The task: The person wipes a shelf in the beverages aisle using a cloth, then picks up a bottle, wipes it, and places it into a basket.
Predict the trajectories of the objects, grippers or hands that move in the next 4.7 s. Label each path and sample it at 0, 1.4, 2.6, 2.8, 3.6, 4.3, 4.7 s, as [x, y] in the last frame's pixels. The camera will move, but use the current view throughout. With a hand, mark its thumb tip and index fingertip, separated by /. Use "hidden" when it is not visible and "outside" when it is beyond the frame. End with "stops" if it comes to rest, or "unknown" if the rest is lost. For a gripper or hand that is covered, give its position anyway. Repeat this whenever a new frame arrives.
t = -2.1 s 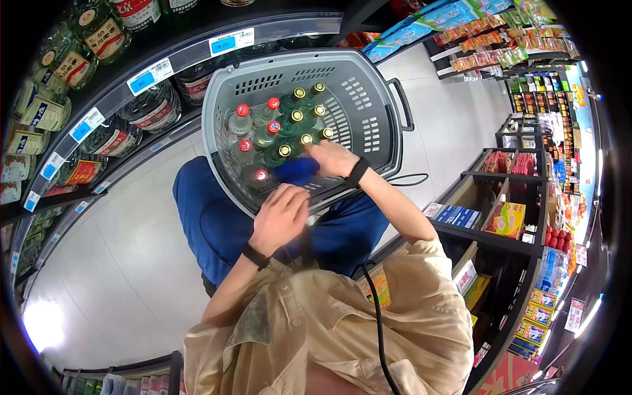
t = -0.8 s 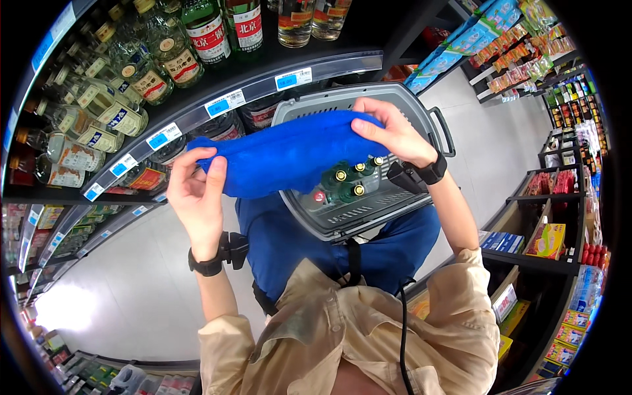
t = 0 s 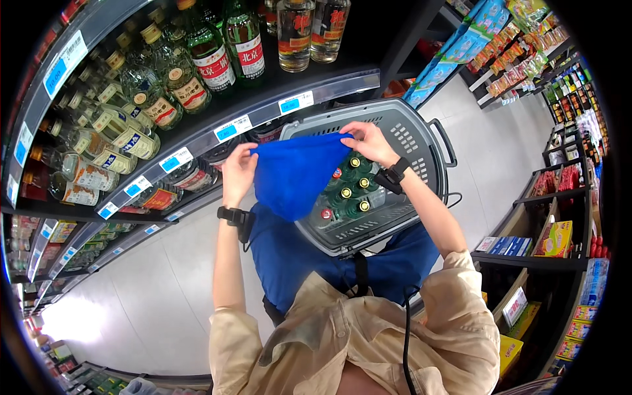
blue cloth: [296, 172] [295, 185] stops
green glass bottle with gold cap: hidden hidden hidden hidden [456, 208] [442, 225] [423, 191]
left hand: [256, 156]/[255, 145] [96, 41]/[82, 26] [96, 37]/[85, 22] [102, 30]/[91, 5] [420, 226]/[421, 184] [411, 243]/[414, 206] [351, 240]/[350, 229]

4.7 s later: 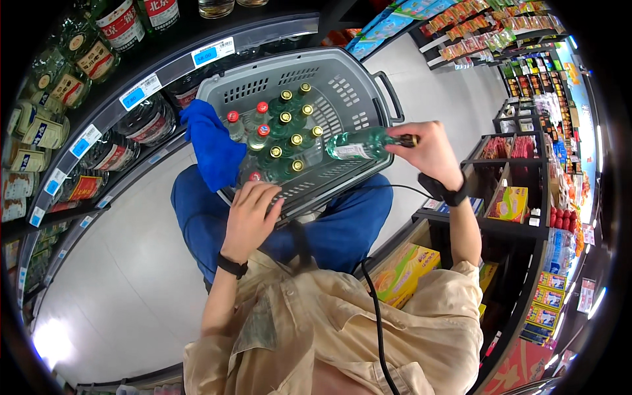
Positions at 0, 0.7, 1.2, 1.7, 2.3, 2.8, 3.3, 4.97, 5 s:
green glass bottle with gold cap: [363, 144] [320, 156] [321, 155] [317, 157] [313, 159] [298, 161] [294, 154] hidden hidden
left hand: [280, 204]/[278, 192] [279, 195]/[275, 180] [283, 196]/[277, 180] [284, 196]/[278, 182] [277, 204]/[276, 187] [261, 212]/[266, 196] [258, 206]/[265, 191] [278, 194]/[274, 180] [278, 194]/[274, 180]
right hand: [392, 148]/[393, 136] [340, 152]/[334, 152] [330, 159]/[327, 154] [320, 163]/[315, 156] [314, 166]/[312, 160] [309, 161]/[306, 159] [303, 165]/[306, 153] unknown

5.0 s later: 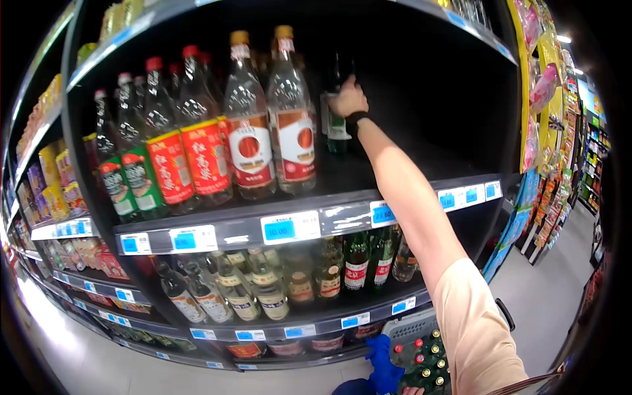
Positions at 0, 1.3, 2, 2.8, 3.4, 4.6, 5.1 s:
green glass bottle with gold cap: [339, 116] [418, 109] [518, 356] [469, 385] [481, 378] [459, 341] [457, 341]
left hand: outside/[417, 392] [417, 394]/[418, 387] outside/[461, 369] outside/[448, 381] outside/[457, 370] outside/[437, 387] [434, 394]/[435, 389]
right hand: [326, 97]/[349, 78] [412, 109]/[416, 84] [507, 380]/[511, 346] outside/[480, 365] [504, 372]/[508, 352] [463, 329]/[471, 320] [456, 336]/[463, 329]

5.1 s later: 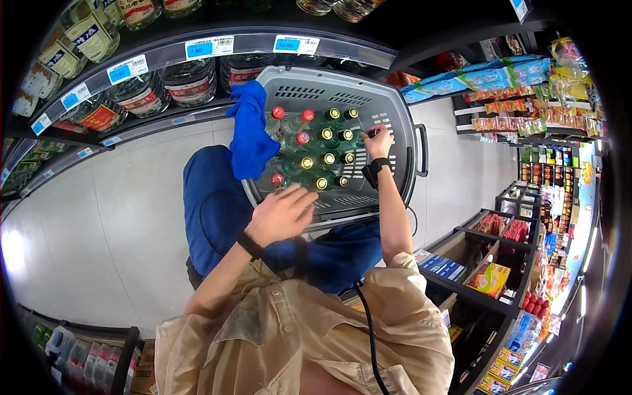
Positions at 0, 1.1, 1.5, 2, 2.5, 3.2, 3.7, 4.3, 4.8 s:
green glass bottle with gold cap: [359, 141] [358, 134] [358, 132] [360, 131] [358, 132] [354, 127] [362, 135] [366, 132] [366, 132]
left hand: [312, 207]/[314, 198] [310, 208]/[312, 204] [308, 208]/[309, 204] [312, 207]/[312, 203] [303, 207]/[306, 204] [298, 209]/[302, 206] [303, 213]/[309, 206] [303, 203]/[314, 190] [149, 137]/[165, 106]
right hand: [361, 135]/[372, 132] [357, 128]/[367, 125] [356, 126]/[368, 125] [356, 124]/[369, 124] [354, 128]/[369, 126] [354, 134]/[362, 124] [357, 134]/[375, 125] [513, 78]/[514, 65] unknown

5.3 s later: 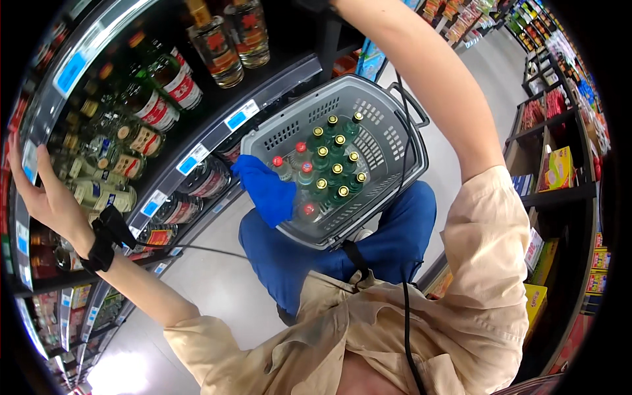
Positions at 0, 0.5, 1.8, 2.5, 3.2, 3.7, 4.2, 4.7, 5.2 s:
right hand: outside outside outside [206, 7]/outside [211, 20]/[207, 4] [202, 6]/outside [200, 11]/outside [200, 8]/outside [89, 24]/outside

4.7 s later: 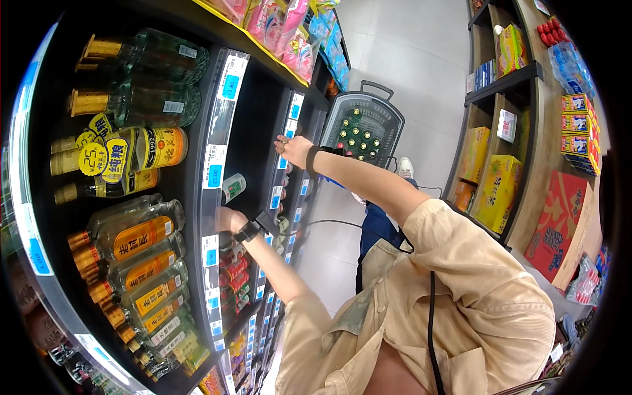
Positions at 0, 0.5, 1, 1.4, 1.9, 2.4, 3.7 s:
green glass bottle with gold cap: [230, 190] [245, 200] [266, 208] [328, 185] [377, 166] [380, 181] [373, 119]
left hand: [198, 207]/[192, 209] [227, 217]/[219, 216] [260, 224]/[248, 223] [337, 194]/[326, 190] [384, 184]/[384, 173] [382, 200]/[385, 192] [372, 127]/[374, 124]
right hand: [294, 155]/[279, 148] [287, 188]/[273, 161] [281, 188]/[284, 191] [323, 166]/[319, 182] [371, 158]/[367, 166] [374, 169]/[372, 175] [391, 139]/[389, 143]

